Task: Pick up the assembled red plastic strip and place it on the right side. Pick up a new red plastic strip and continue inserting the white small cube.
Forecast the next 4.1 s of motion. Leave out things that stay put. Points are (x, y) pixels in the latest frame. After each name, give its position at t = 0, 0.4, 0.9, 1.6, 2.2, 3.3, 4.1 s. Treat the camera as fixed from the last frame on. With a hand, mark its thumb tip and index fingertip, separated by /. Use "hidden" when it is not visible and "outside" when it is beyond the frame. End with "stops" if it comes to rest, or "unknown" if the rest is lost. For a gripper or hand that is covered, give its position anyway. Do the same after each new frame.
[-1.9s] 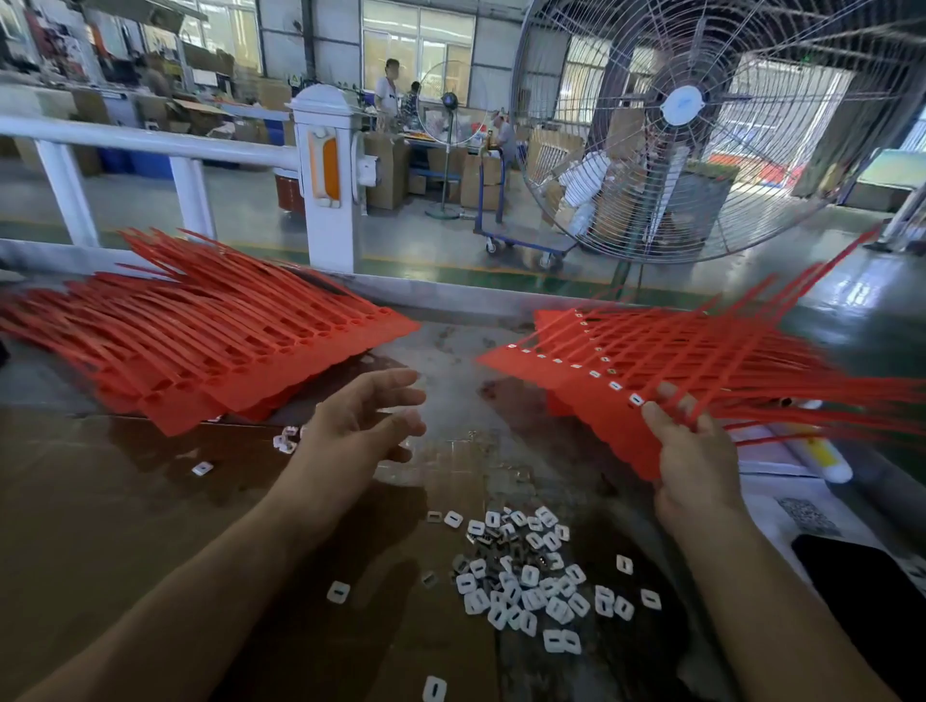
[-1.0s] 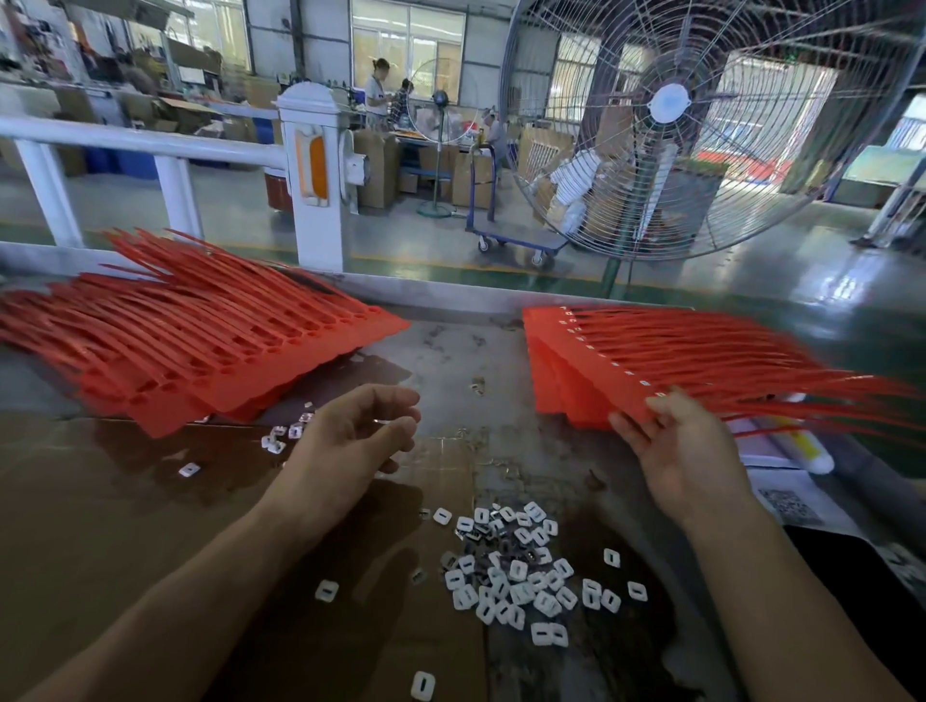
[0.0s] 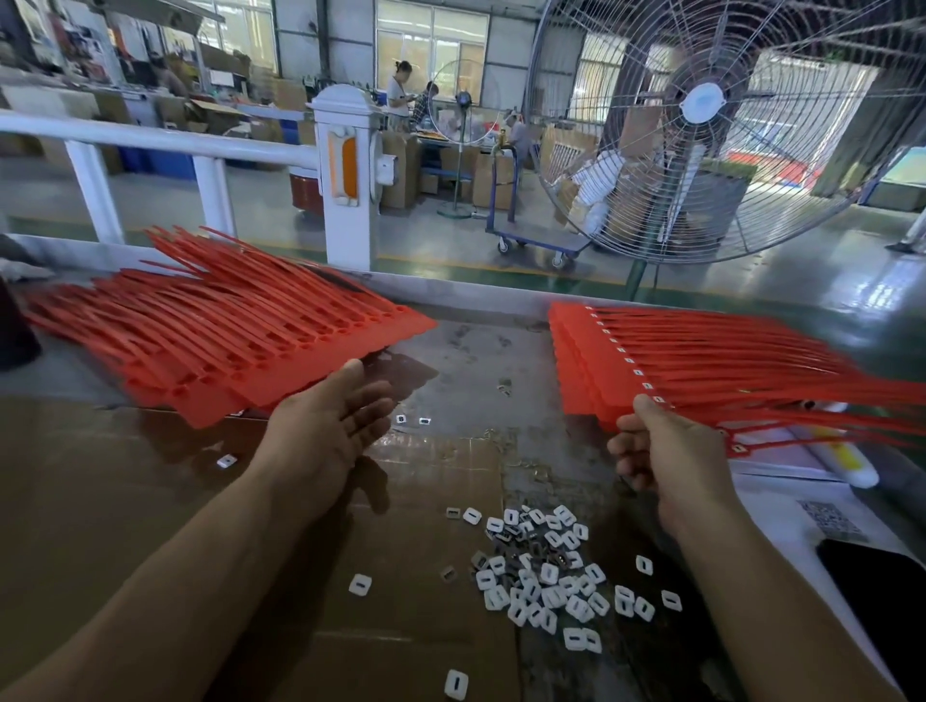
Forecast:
red plastic seal strip with empty sockets: (294, 324) (295, 323) (403, 310) (462, 329) (483, 368) (498, 426) (499, 443)
left hand: (360, 363)/(373, 377) (324, 361)/(350, 357) (423, 358)/(461, 345) (463, 387)/(479, 399) (421, 409)/(432, 393) (415, 442)/(407, 389) (415, 470)/(390, 407)
right hand: (638, 396)/(619, 424) (621, 407)/(607, 431) (568, 402)/(548, 424) (574, 404)/(566, 408) (595, 399)/(602, 395) (592, 441)/(605, 443) (614, 466)/(639, 470)

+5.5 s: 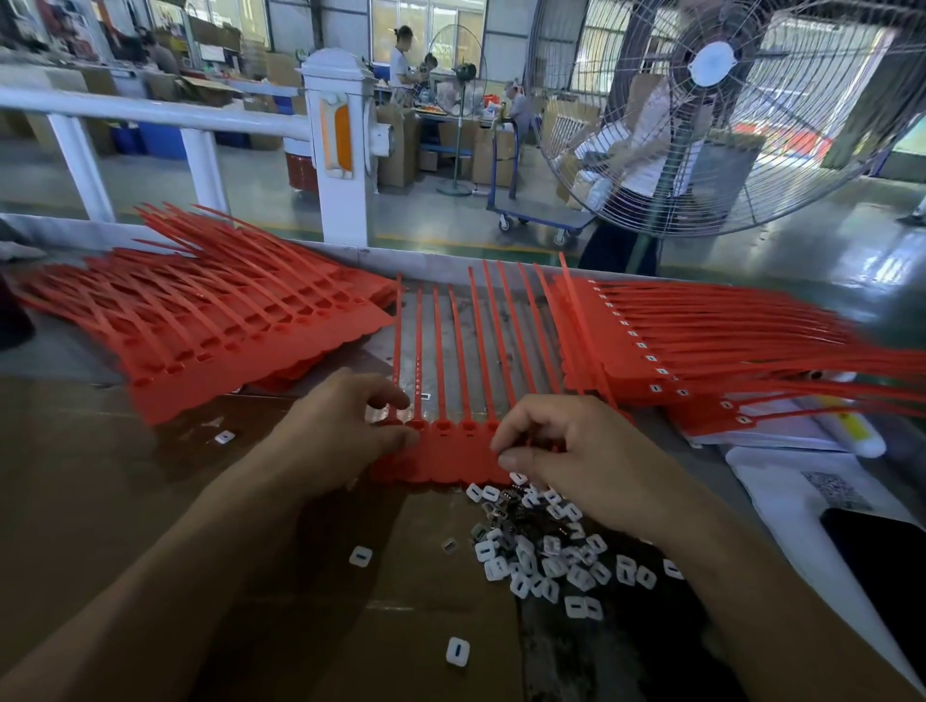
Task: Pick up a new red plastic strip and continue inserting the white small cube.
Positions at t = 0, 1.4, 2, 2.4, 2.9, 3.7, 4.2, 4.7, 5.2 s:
small metal locking clip: hidden (417, 396) (391, 426) (392, 427) (387, 431) hidden hidden hidden hidden
small metal locking clip: hidden hidden hidden hidden hidden hidden (481, 428) (472, 432) (413, 423)
left hand: (420, 427)/(415, 395) (412, 398)/(418, 392) (385, 423)/(394, 420) (386, 422)/(397, 414) (372, 406)/(389, 406) (416, 442)/(432, 416) (456, 428)/(467, 408) (473, 441)/(476, 422) (413, 417)/(408, 412)
right hand: (502, 459)/(498, 455) (482, 395)/(474, 404) (476, 415)/(470, 424) (476, 417)/(469, 429) (489, 407)/(482, 418) (500, 513)/(503, 505) (490, 430)/(485, 432) (476, 432)/(471, 447) (492, 410)/(485, 410)

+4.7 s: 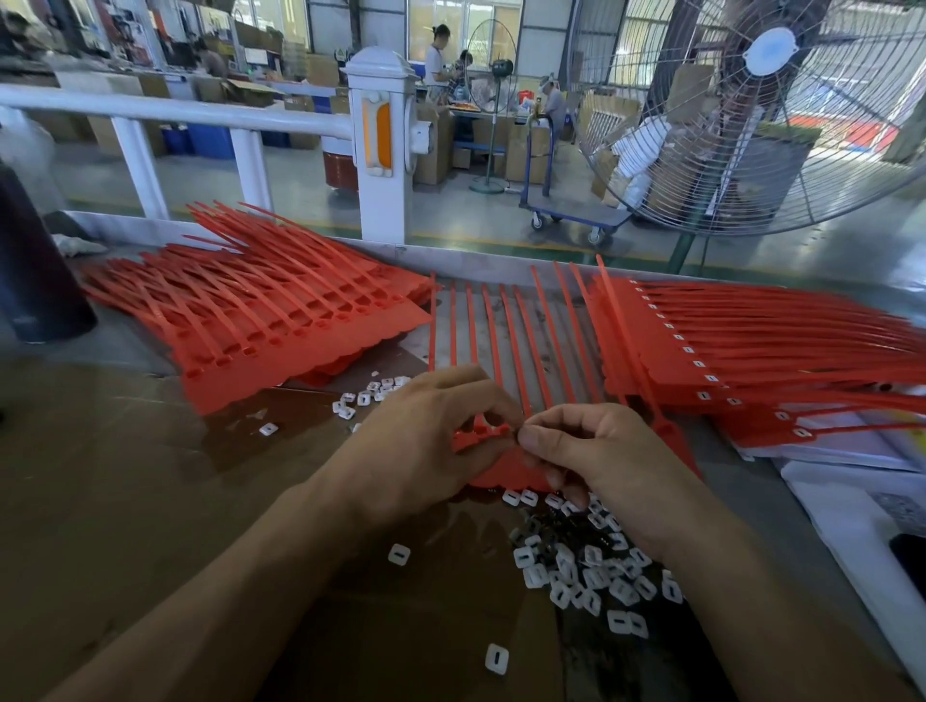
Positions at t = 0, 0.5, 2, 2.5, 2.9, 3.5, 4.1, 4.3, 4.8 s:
small metal locking clip: (517, 431) (454, 420) (457, 433) (456, 434) (455, 432) hidden hidden hidden hidden
small metal locking clip: hidden hidden hidden (546, 518) (534, 442) (518, 424) (521, 425) (494, 404) (481, 429)
left hand: (518, 441)/(521, 421) (453, 413)/(449, 409) (449, 431)/(465, 424) (450, 433)/(465, 424) (456, 419)/(466, 416) (524, 440)/(517, 417) (523, 436)/(520, 418) (500, 410)/(496, 404) (480, 417)/(474, 410)
right hand: (519, 431)/(515, 446) (537, 409)/(529, 409) (545, 520)/(536, 499) (544, 523)/(549, 508) (540, 447)/(531, 436) (519, 423)/(522, 412) (524, 421)/(525, 409) (542, 400)/(537, 398) (549, 409)/(538, 413)

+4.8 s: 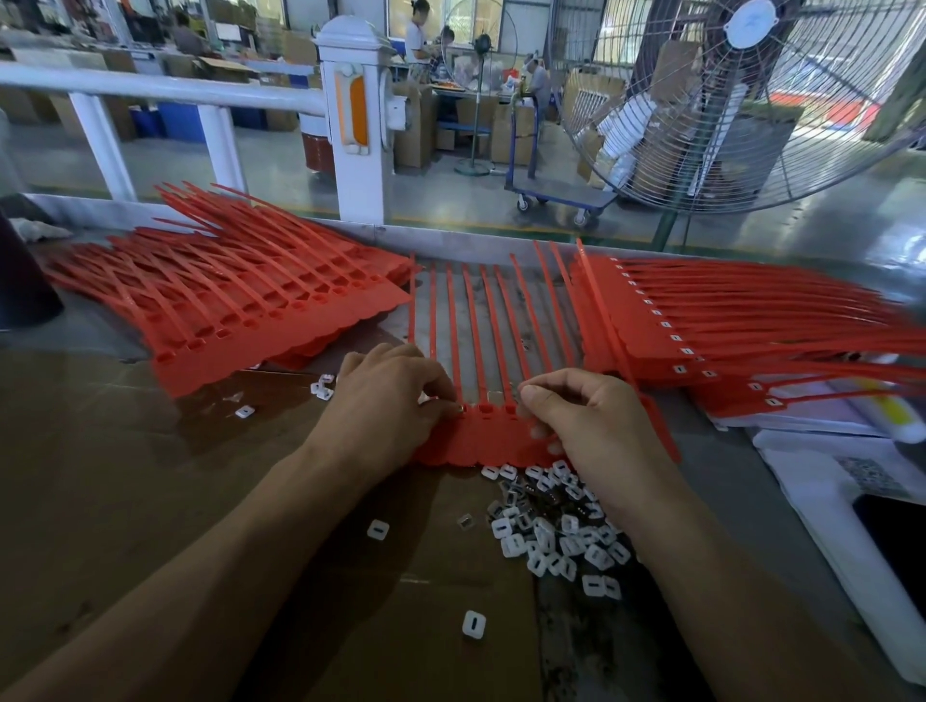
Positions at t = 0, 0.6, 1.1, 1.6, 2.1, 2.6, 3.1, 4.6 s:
small metal locking clip: hidden hidden hidden hidden (505, 489) (502, 484) (507, 408) (481, 399)
left hand: (459, 396)/(454, 389) (454, 398)/(460, 387) (449, 399)/(468, 395) (451, 396)/(465, 394) (458, 397)/(471, 395) (463, 393)/(474, 392) (503, 419)/(507, 409) (477, 389)/(471, 386)
right hand: (527, 385)/(516, 389) (525, 386)/(515, 391) (518, 485)/(520, 476) (497, 478)/(524, 477) (507, 482)/(519, 478) (502, 482)/(511, 477) (513, 420)/(510, 410) (532, 381)/(530, 381)

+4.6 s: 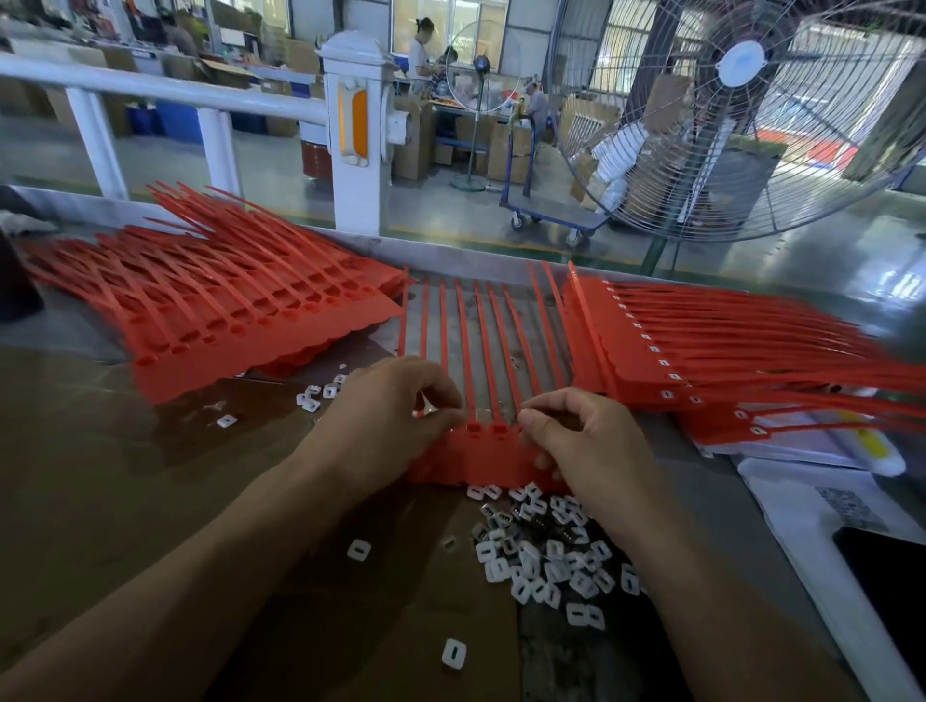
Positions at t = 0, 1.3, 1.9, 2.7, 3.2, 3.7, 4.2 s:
small metal locking clip: hidden hidden (501, 528) (501, 417) (501, 425) (497, 424) (492, 424)
left hand: (465, 411)/(459, 408) (457, 428)/(482, 417) (456, 428)/(480, 417) (474, 435)/(484, 409) (498, 435)/(508, 421) (493, 430)/(502, 412) (498, 441)/(490, 422)
right hand: (520, 405)/(518, 405) (495, 500)/(493, 493) (499, 529)/(505, 519) (507, 427)/(504, 413) (502, 426)/(506, 411) (500, 429)/(502, 411) (498, 426)/(493, 416)

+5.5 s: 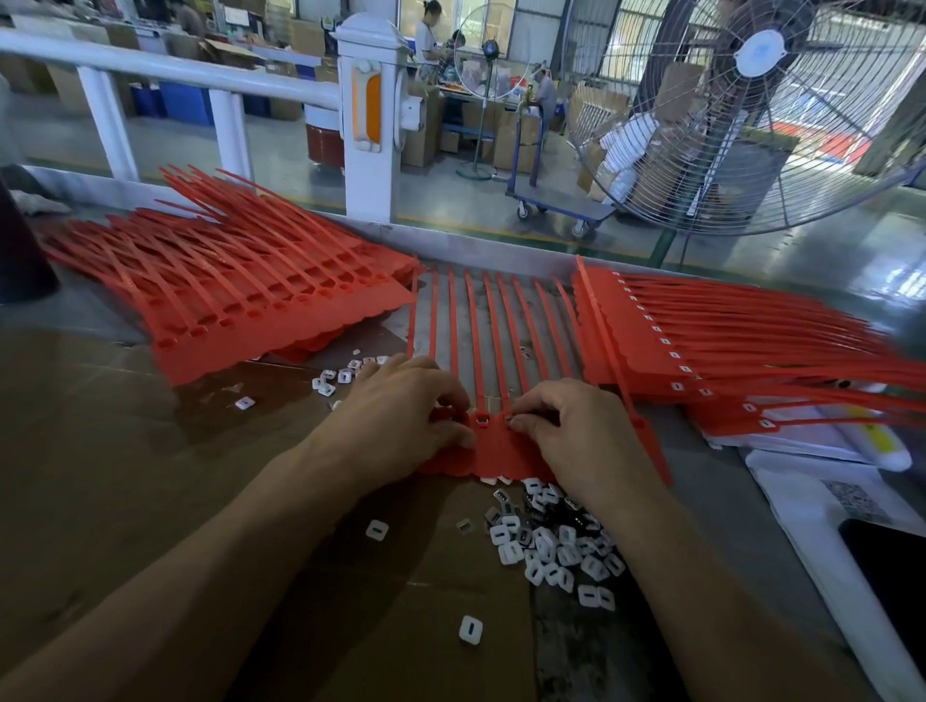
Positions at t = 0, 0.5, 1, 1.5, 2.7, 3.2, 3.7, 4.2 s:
small metal locking clip: hidden hidden hidden (497, 499) (515, 461) (521, 414) (520, 409) (523, 399)
left hand: (482, 429)/(472, 396) (484, 430)/(473, 398) (482, 433)/(474, 401) (479, 434)/(472, 404) (481, 433)/(475, 401) (515, 434)/(522, 409) (516, 426)/(523, 406) (518, 415)/(516, 402)
right hand: (511, 414)/(505, 405) (512, 413)/(507, 402) (523, 425)/(505, 410) (503, 504)/(489, 496) (511, 459)/(511, 455) (523, 414)/(523, 401) (523, 411)/(521, 392) (529, 401)/(519, 387)

